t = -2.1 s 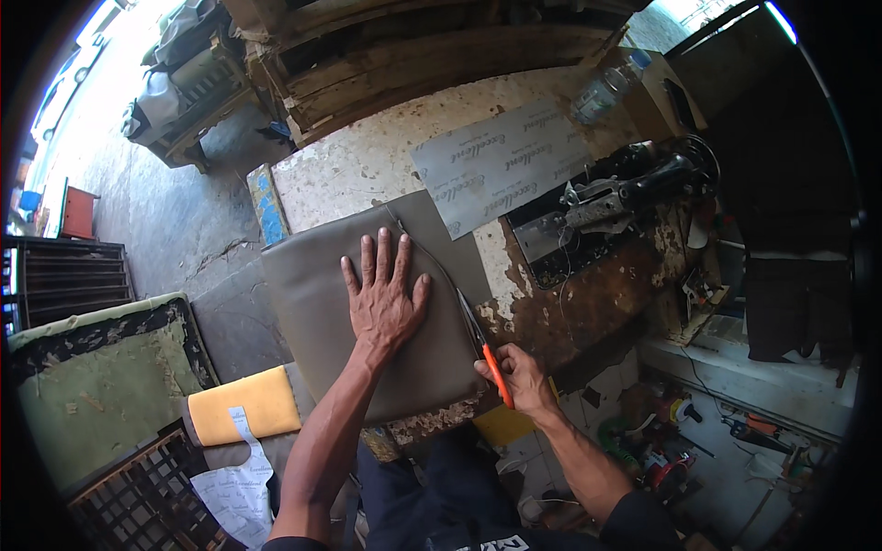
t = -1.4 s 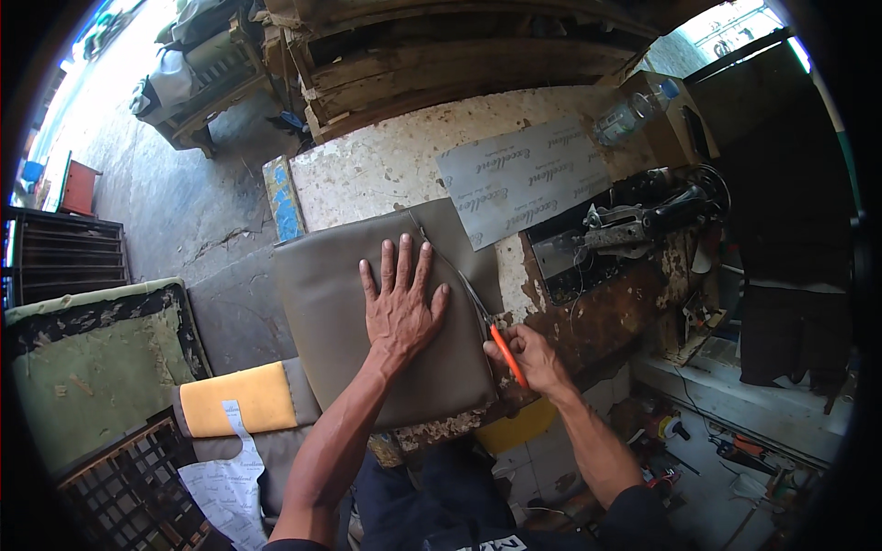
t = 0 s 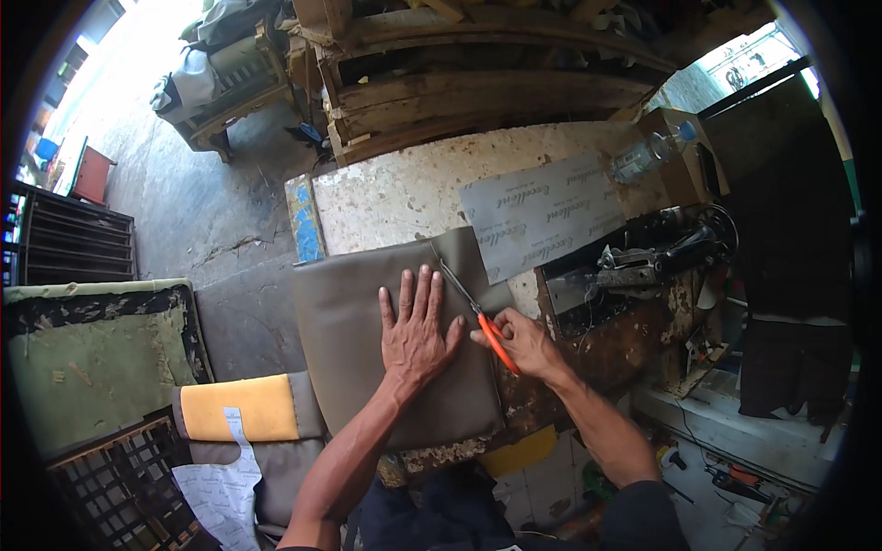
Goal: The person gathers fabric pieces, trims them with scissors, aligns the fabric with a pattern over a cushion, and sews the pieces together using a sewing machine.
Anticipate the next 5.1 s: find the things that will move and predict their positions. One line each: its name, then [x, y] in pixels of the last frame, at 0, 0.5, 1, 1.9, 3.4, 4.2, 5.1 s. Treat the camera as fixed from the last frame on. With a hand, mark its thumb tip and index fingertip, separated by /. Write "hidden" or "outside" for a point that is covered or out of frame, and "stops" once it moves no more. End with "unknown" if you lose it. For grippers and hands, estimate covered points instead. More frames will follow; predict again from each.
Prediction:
orange-handled scissors: [482, 320] [468, 305] [457, 295] [564, 335] stops
large brown vinyl sheet with white backing: [390, 349] [390, 349] [390, 349] [393, 349] [217, 495] stops
tapered brown vinyl piece: [471, 267] [471, 267] [471, 267] [472, 266] [467, 323] [516, 473] [453, 280]
white printed lining sheet: [542, 215] [542, 215] [542, 215] [542, 215] [542, 215] [537, 227] [486, 357]
left hand: [460, 323]/[436, 276] [458, 324]/[438, 277] [458, 320]/[440, 277] [439, 286]/[423, 250] [190, 504]/[191, 508] [486, 316]/[487, 276] [467, 409]/[457, 375]
right hand: [474, 338]/[498, 335] [457, 327]/[485, 325] [444, 312]/[478, 313] [496, 311]/[495, 297] [489, 266]/[491, 259] [517, 470]/[528, 436] [504, 439]/[519, 414]

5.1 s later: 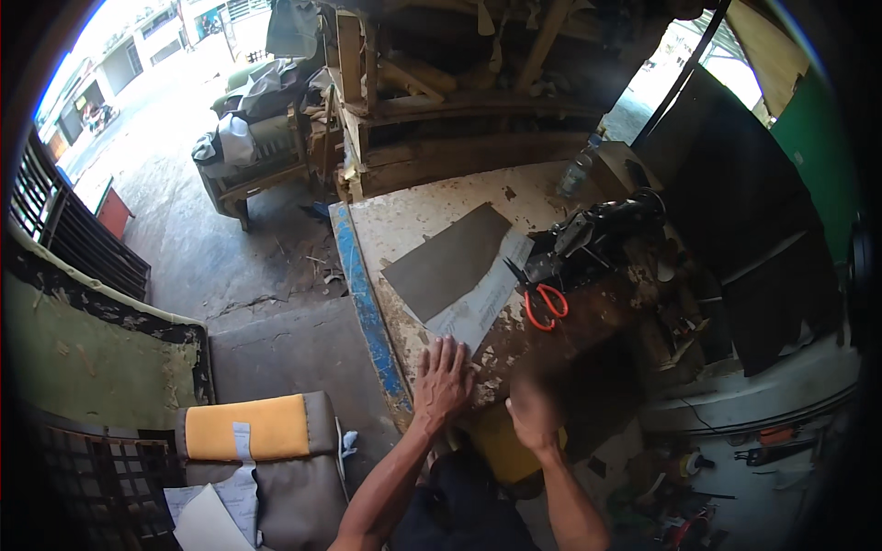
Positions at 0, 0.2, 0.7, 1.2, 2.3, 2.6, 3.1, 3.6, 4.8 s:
orange-handled scissors: [537, 295] [537, 295] [535, 289] [590, 300] stops
tapered brown vinyl piece: [446, 262] [446, 262] [457, 257] [470, 273] [451, 289] [447, 292] [479, 334] [489, 322] [498, 327]
white printed lining sheet: [478, 300] [486, 302] [489, 302] [540, 259] stops
left hand: [471, 375]/[459, 343] [471, 373]/[460, 343] [433, 311]/[432, 294] [452, 340]/[456, 329] [424, 302]/[408, 290] [416, 305]/[399, 293] [484, 367]/[469, 361] [490, 367]/[481, 366] [490, 368]/[482, 368]
right hand: [508, 393]/[517, 372] [545, 407]/[553, 385] [533, 309]/[544, 284] [583, 318]/[594, 299] [508, 323]/[508, 303] [512, 313]/[510, 298] [445, 290]/[450, 273] [457, 267]/[463, 263] [461, 265]/[467, 257]

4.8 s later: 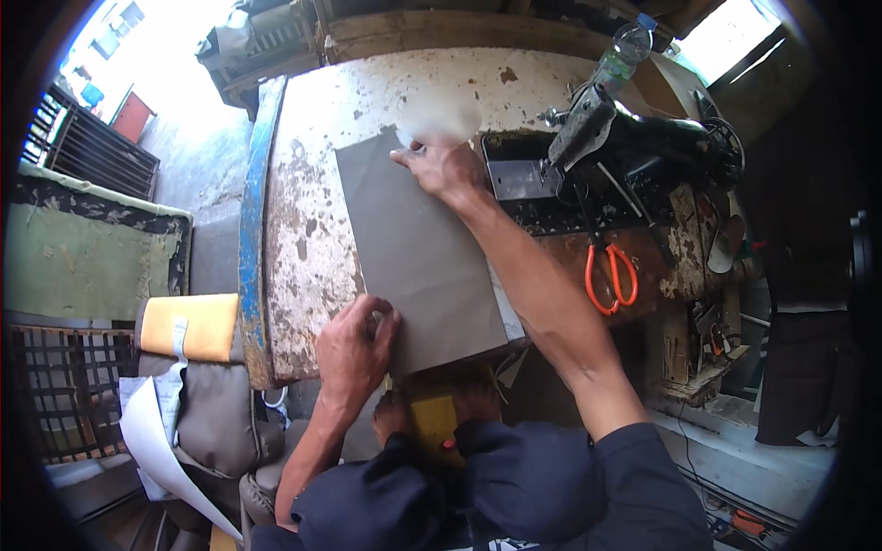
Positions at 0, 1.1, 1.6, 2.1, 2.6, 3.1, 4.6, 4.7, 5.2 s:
orange-handled scissors: [604, 256] [625, 419] [535, 373] [536, 377] [539, 384] [549, 378] [542, 390] [545, 386] [541, 382]
tapered brown vinyl piece: [419, 255] [422, 226] [422, 226] [429, 235] [428, 232] [427, 229] [443, 244] [449, 248] [451, 261]
white printed lining sheet: [493, 282] [493, 282] [493, 282] [473, 193] [476, 191] [476, 190] [487, 203] [492, 208] [493, 215]
left hand: [394, 315]/[382, 311] [463, 357]/[474, 324] [476, 324]/[483, 296] [487, 338]/[502, 312] [498, 339]/[504, 309] [501, 331]/[503, 304] [501, 362]/[518, 336] [505, 364]/[520, 341] [507, 369]/[517, 356]
right hand: [399, 154]/[417, 146] [616, 434]/[626, 412] [529, 381]/[520, 384] [523, 387]/[529, 387] [526, 392]/[532, 395] [537, 385]/[543, 399] [527, 397]/[534, 401] stops

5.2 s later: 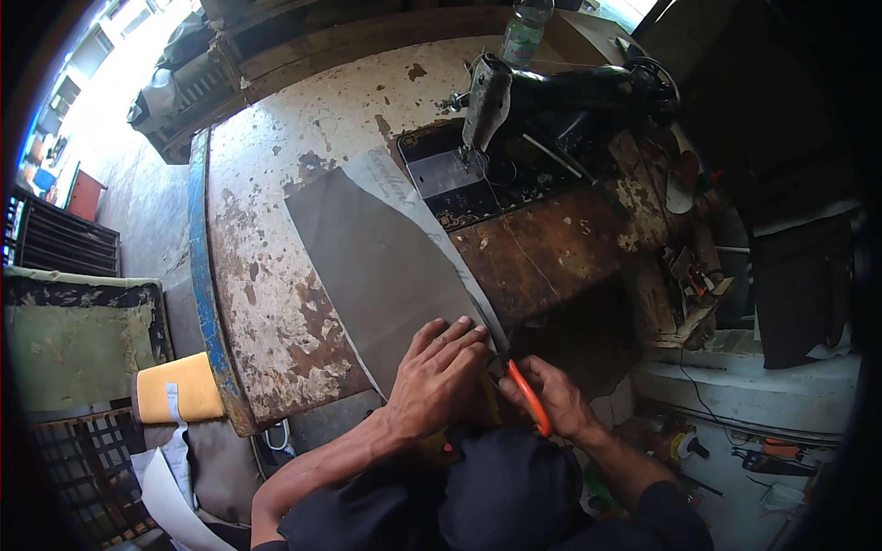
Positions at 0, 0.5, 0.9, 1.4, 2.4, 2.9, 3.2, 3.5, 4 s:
orange-handled scissors: [514, 372] [511, 370] [511, 372] [510, 370] [497, 363] [489, 364] [476, 361] [467, 364] [450, 339]
tapered brown vinyl piece: [383, 275] [385, 283] [385, 285] [391, 294] [402, 313] [404, 334] [402, 347] [379, 321] [347, 316]
white printed lining sheet: [422, 218] [424, 225] [421, 227] [423, 233] [437, 263] [442, 277] [436, 264] [409, 252] [374, 237]
left hand: [475, 367]/[481, 352] [470, 375]/[481, 359] [469, 379]/[481, 362] [448, 386]/[457, 374] [415, 413]/[426, 414] [416, 442]/[425, 440] [425, 447]/[440, 421] [361, 276]/[352, 197] [338, 271]/[336, 262]
right hand: [497, 386]/[513, 385] [490, 385]/[504, 381] [494, 392]/[504, 383] [492, 385]/[502, 382] [481, 374]/[500, 380] [477, 375]/[493, 384] [463, 381]/[481, 369] [458, 401]/[471, 360] [438, 378]/[449, 322]

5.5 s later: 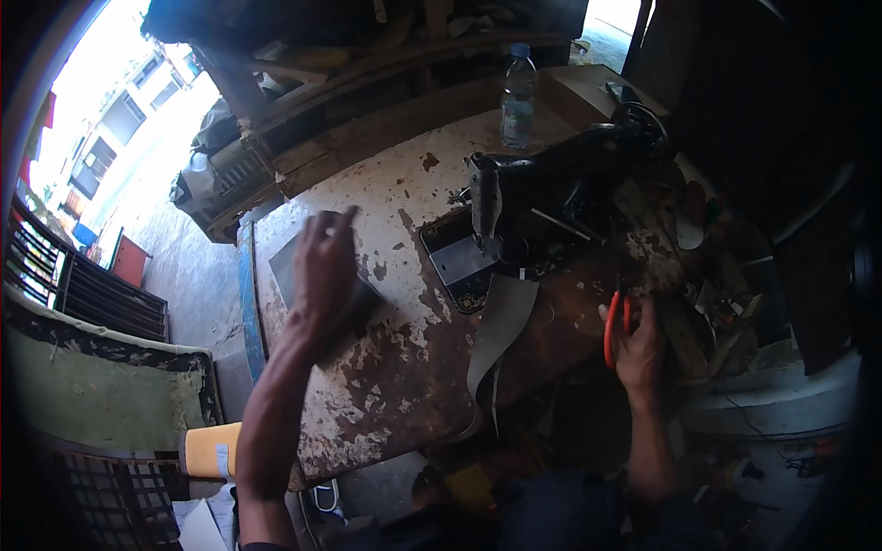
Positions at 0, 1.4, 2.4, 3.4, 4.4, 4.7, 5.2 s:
orange-handled scissors: [617, 311] [646, 403] [577, 316] [538, 397] [616, 281] stops
tapered brown vinyl piece: [320, 292] [330, 310] stops
left hand: [352, 238]/[360, 215] [402, 265]/[392, 243] [462, 272]/[486, 257] [462, 299]/[466, 291] [457, 259]/[456, 259] [474, 251]/[470, 251] [470, 255]/[467, 257]
right hand: [600, 311]/[624, 309] [624, 431]/[636, 392] [559, 319]/[578, 309] [538, 395]/[521, 395] [500, 356]/[492, 330] [489, 348]/[488, 338] [496, 341]/[496, 338]

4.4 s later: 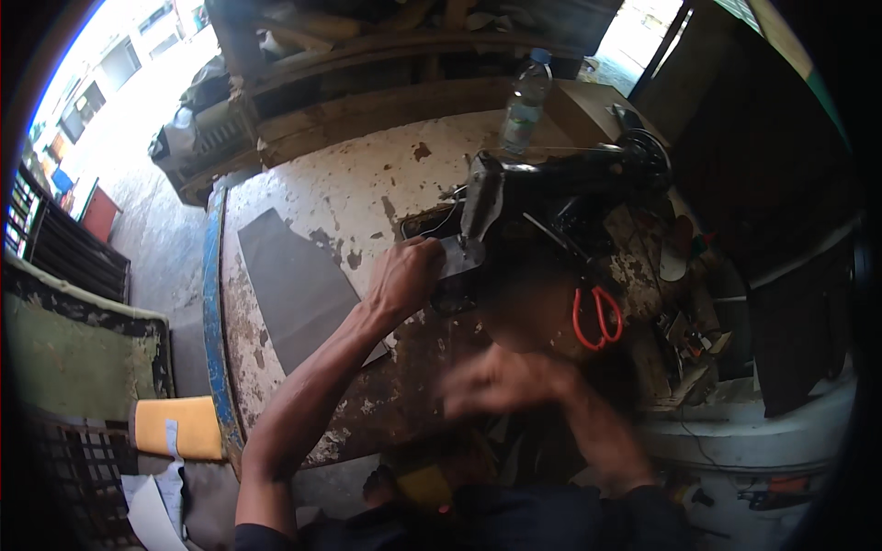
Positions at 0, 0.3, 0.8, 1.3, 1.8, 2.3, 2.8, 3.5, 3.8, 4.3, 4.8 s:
left hand: [435, 260]/[434, 259] [453, 253]/[449, 253] [449, 257]/[446, 258] [451, 259]/[451, 254] [451, 263]/[452, 254] [451, 264]/[452, 255] [456, 261]/[455, 253] [459, 270]/[467, 250] [462, 283]/[478, 253] [433, 296]/[436, 281] [211, 508]/[199, 508]
right hand: [471, 366]/[464, 338] [460, 357]/[459, 345] [467, 349]/[467, 346] [466, 349]/[466, 346] [467, 349]/[466, 345] [465, 349]/[465, 344] [483, 270]/[486, 258] [527, 236]/[521, 230] [527, 251]/[520, 252] [504, 243]/[508, 240] [357, 380]/[340, 333]

